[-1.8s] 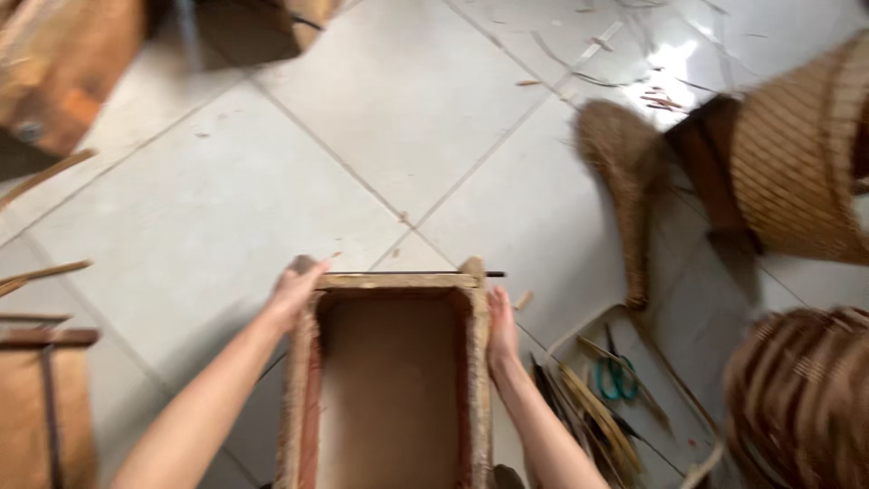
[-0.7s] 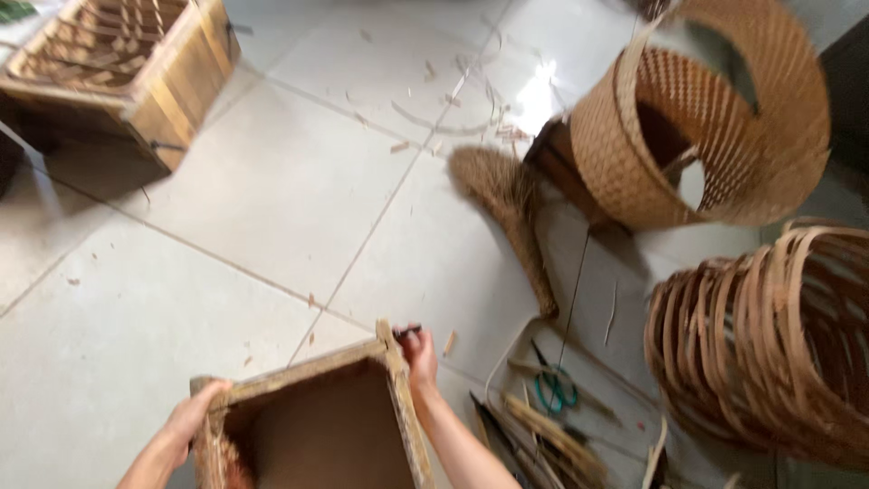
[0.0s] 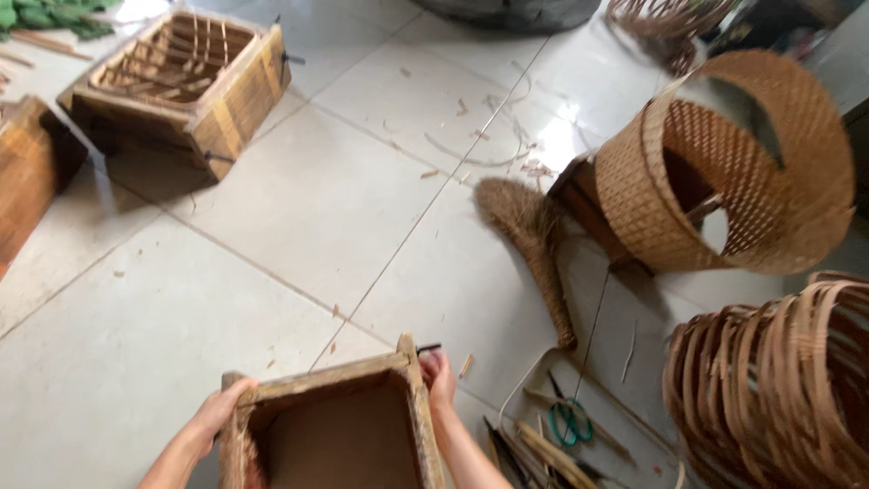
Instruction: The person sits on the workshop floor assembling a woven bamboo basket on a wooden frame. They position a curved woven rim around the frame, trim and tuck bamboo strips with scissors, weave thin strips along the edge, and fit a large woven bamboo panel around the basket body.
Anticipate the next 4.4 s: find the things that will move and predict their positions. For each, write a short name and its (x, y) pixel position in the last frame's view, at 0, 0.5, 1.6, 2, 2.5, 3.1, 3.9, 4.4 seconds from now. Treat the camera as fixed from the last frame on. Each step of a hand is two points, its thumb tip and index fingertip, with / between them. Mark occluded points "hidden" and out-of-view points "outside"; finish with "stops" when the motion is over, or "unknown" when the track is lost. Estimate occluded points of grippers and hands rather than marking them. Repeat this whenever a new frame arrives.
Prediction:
rectangular wooden mold frame: (330, 428) (327, 449) (346, 445) (339, 434) (343, 443) (341, 448) outside outside
left hand: (264, 371)/(265, 390) (257, 375)/(261, 401) (270, 357)/(276, 375) (274, 353)/(270, 375) (275, 353)/(271, 378) (275, 355)/(270, 379) (269, 375)/(270, 394) (242, 488)/(212, 460)
right hand: (447, 329)/(421, 328) (440, 335)/(423, 328) (441, 323)/(428, 316) (436, 317)/(417, 316) (430, 329)/(426, 312) (433, 327)/(417, 323) (406, 352)/(405, 343) (455, 402)/(451, 377)

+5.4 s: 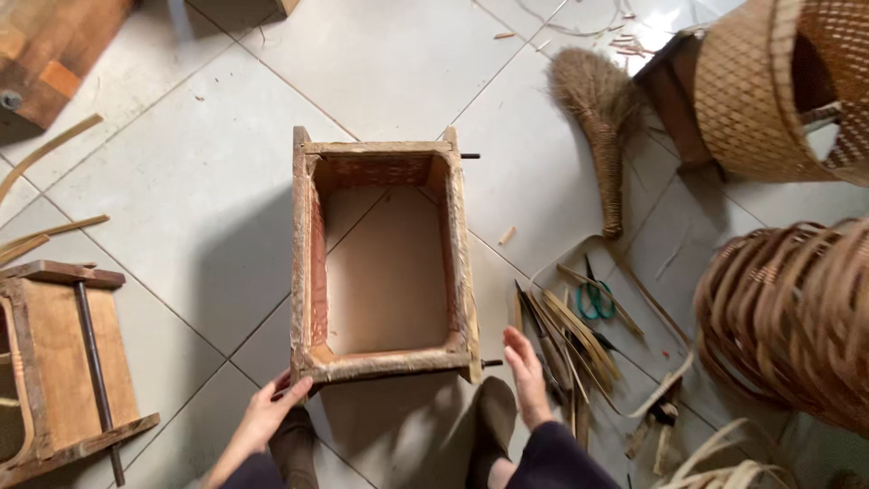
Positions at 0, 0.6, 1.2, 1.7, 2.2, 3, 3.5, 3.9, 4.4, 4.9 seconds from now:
rectangular wooden mold frame: (384, 261) (383, 257) (362, 266) stops
left hand: (308, 379)/(297, 367) (306, 369)/(293, 359) (300, 390)/(286, 381) (302, 393)/(296, 374) (302, 396)/(299, 376) (301, 396)/(294, 376) (302, 396)/(294, 376) (303, 396)/(296, 378) (303, 397)/(295, 377) (310, 395)/(300, 381)
right hand: (508, 345)/(509, 323) (503, 359)/(482, 351) (494, 378)/(478, 364) (492, 379)/(472, 366) (500, 376)/(476, 363) (501, 376)/(479, 365) (501, 373)/(479, 361) (504, 376)/(476, 362) (500, 378)/(479, 366) (468, 369)/(468, 366)

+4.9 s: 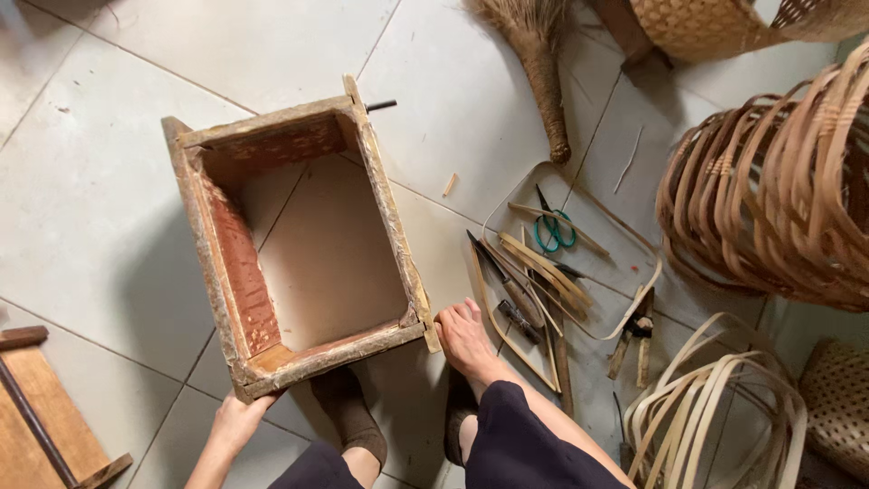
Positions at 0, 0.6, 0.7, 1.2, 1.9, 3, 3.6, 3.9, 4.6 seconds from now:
rectangular wooden mold frame: (299, 244) (308, 238) (305, 240) (302, 239) (324, 242) (335, 228) (367, 289) (365, 303) (347, 314)
dark metal socket wrench: (520, 322) (506, 311) (497, 313) (438, 322) hidden hidden (504, 343) hidden hidden
left hand: (281, 388)/(270, 376) (279, 388)/(275, 380) (279, 387)/(280, 386) (273, 380)/(275, 386) (289, 393)/(294, 396) (307, 372)/(294, 342) (345, 441)/(317, 412) (343, 443)/(315, 414) (307, 455)/(295, 421)
right hand: (434, 325)/(435, 322) (502, 320)/(506, 301) (494, 318)/(495, 300) (439, 330)/(423, 310) (434, 340)/(432, 333) (437, 327)/(423, 326) (466, 368)/(462, 359) (470, 379)/(466, 377) (476, 392)/(473, 382)

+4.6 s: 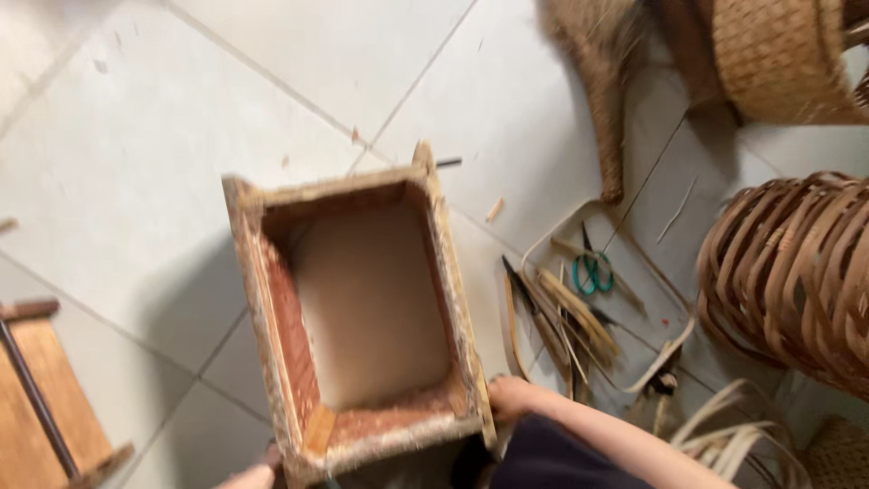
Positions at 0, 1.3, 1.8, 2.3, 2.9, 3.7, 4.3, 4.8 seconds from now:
rectangular wooden mold frame: (364, 319) (347, 297) (369, 297) (374, 275) (360, 250) (346, 259) (339, 261) (332, 262)
dark metal socket wrench: hidden (469, 168) (475, 162) (476, 156) (514, 179) hidden hidden hidden
left hand: (310, 462)/(299, 422) (245, 198)/(250, 206) (244, 167)/(222, 177) (254, 158)/(235, 173) (311, 179)/(282, 175) (316, 279)/(293, 273) unknown
right hand: (485, 420)/(482, 408) (426, 168)/(421, 160) (422, 159)/(421, 150) (421, 167)/(416, 158) (495, 185)/(503, 164) (544, 427)/(549, 424) (860, 319)/outside (715, 317)/(706, 305)

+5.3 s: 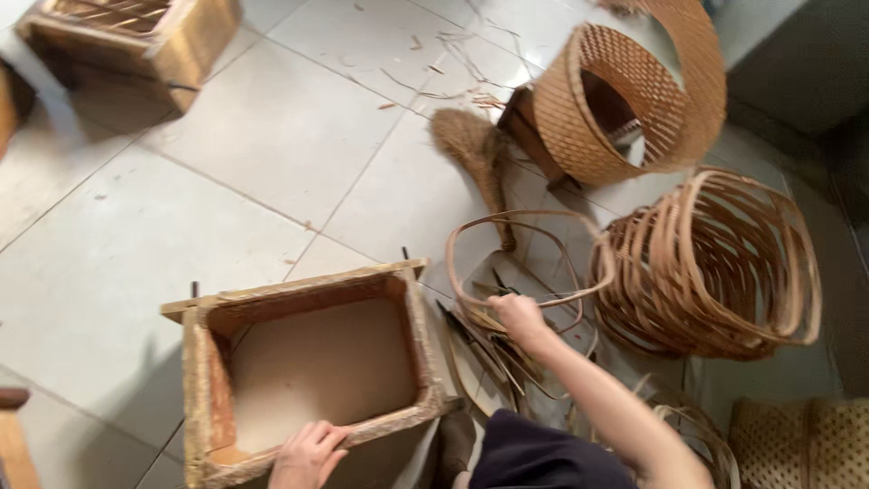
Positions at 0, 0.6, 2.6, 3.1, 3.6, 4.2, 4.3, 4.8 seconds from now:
bamboo rim hoop: (530, 258) (327, 334) (327, 204) (331, 337) (312, 330) stops
left hand: (344, 450)/(350, 424) (272, 433)/(268, 419) (275, 476)/(237, 412) (271, 470)/(253, 421) (272, 472)/(247, 446) (273, 479)/(246, 450) stops
right hand: (499, 308)/(493, 305) (303, 435)/(280, 424) (346, 317)/(322, 314) (339, 443)/(326, 432) (328, 422)/(314, 416) (360, 387)/(354, 374) (395, 352)/(407, 317) (416, 363)/(431, 314)

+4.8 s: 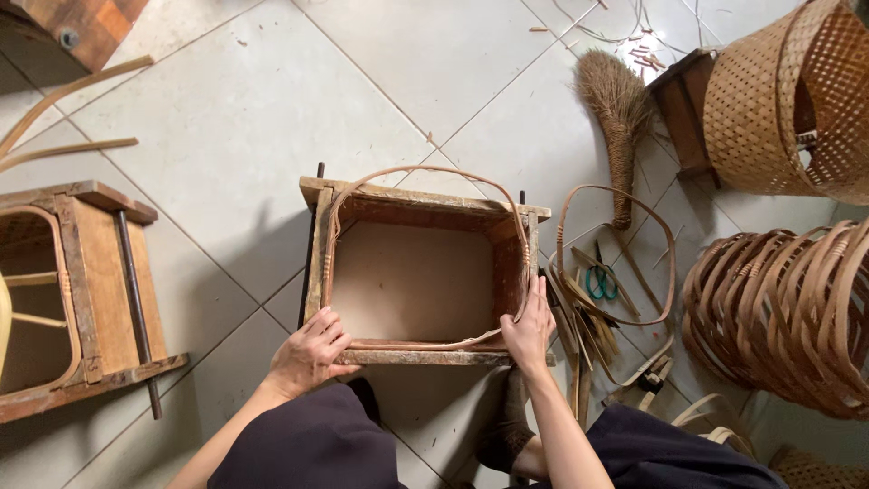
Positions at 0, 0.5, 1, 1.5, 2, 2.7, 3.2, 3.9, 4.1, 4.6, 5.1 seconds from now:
bamboo rim hoop: (426, 258) (426, 260) (427, 262) (427, 263) (423, 269) (418, 268) (412, 284) (424, 275) stops
left hand: (353, 373)/(343, 337) (353, 370)/(342, 335) (356, 365)/(342, 336) (355, 366)/(340, 336) (353, 364)/(343, 346) (357, 371)/(344, 349) (274, 319)/(251, 292) (365, 380)/(346, 349) (361, 383)/(342, 354) (363, 371)/(342, 352) (324, 262)/(314, 238)
right hand: (506, 316)/(539, 276) (516, 327)/(536, 287) (512, 326)/(525, 291) (519, 357)/(507, 341) (520, 352)/(510, 341) (498, 346)/(503, 345) (508, 317)/(508, 316) (424, 195)/(416, 184) (428, 199)/(419, 188) (438, 200)/(418, 189) (437, 199)/(420, 188)

